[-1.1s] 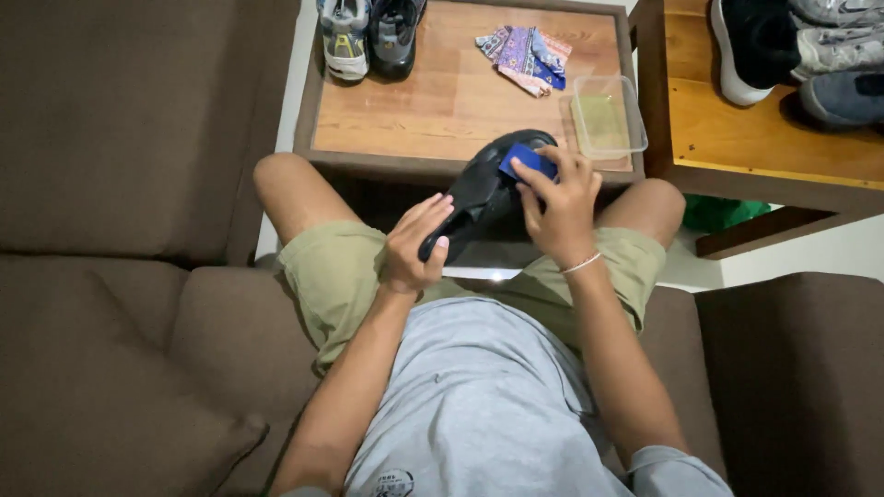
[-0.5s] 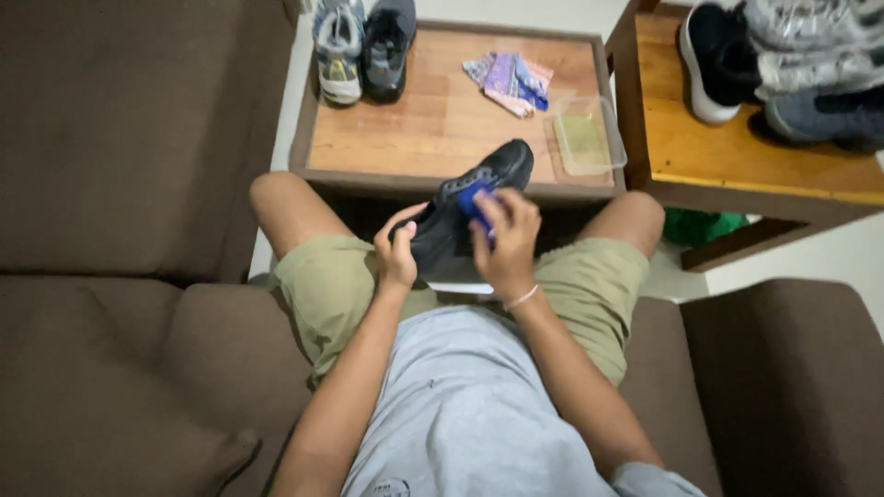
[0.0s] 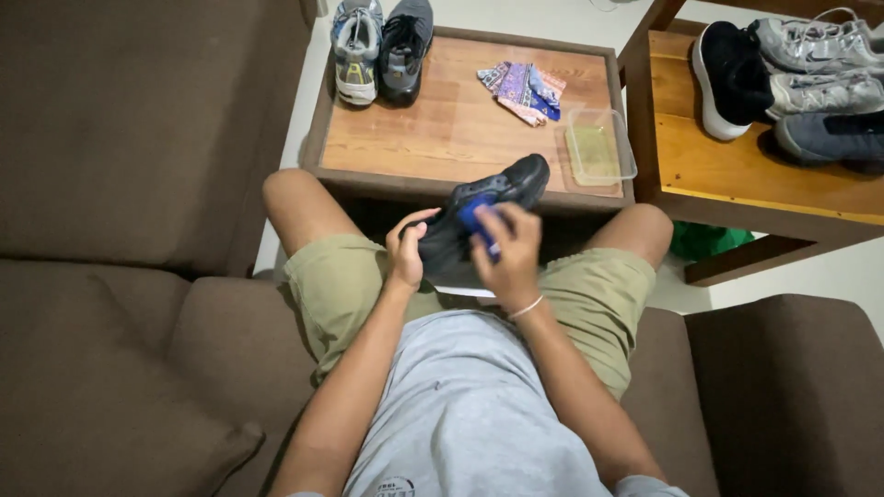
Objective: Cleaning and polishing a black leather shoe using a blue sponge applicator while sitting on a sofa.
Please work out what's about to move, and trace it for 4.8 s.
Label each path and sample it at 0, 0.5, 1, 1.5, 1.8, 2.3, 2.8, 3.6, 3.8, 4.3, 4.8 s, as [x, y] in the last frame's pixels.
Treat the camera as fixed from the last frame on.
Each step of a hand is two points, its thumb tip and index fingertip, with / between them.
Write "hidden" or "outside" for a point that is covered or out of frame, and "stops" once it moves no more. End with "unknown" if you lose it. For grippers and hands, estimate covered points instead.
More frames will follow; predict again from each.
blue sponge applicator: [481, 222] [470, 232] [465, 231] [468, 221] [454, 233] [469, 225] [503, 198] [501, 199] [614, 129] [615, 129] [491, 224]
right hand: [477, 236]/[477, 209] [467, 245]/[463, 221] [464, 248]/[457, 226] [467, 236]/[462, 215] [451, 250]/[445, 225] [468, 242]/[461, 221] [496, 212]/[499, 187] [497, 215]/[500, 196] [604, 137]/[619, 119] [609, 138]/[616, 123] [487, 241]/[483, 218]

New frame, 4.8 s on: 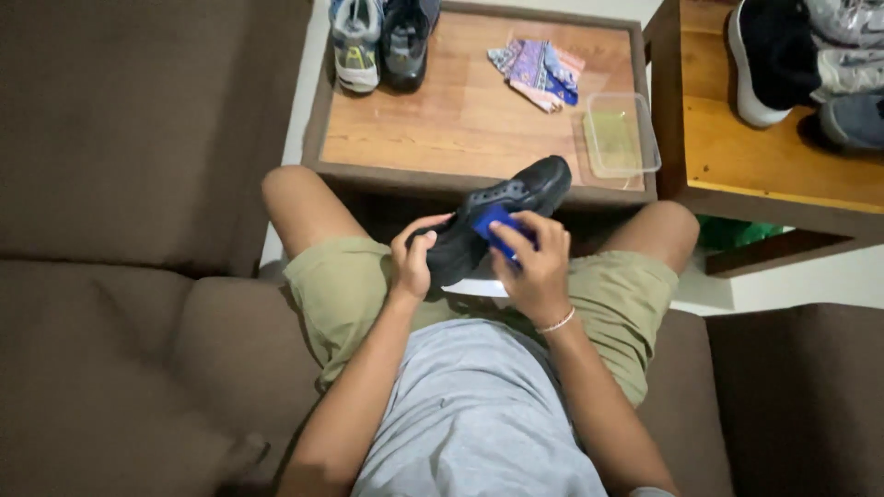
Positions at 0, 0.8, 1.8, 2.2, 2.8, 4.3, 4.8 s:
black leather shoe: [486, 215] [482, 204] [485, 222] [487, 221] [509, 220] [503, 204] [487, 142]
blue sponge applicator: [501, 229] [474, 235] [569, 185] [551, 187] [553, 170] [586, 119] [622, 128]
left hand: [435, 234]/[449, 215] [425, 227]/[439, 210] [434, 237]/[450, 220] [435, 242]/[451, 223] [469, 261]/[480, 239] [456, 245]/[467, 226] [447, 171]/[453, 155]
right hand: [497, 247]/[493, 224] [469, 252]/[467, 230] [555, 197]/[566, 170] [539, 200]/[545, 174] [545, 192]/[539, 170] [585, 131]/[581, 106] [617, 139]/[625, 121]

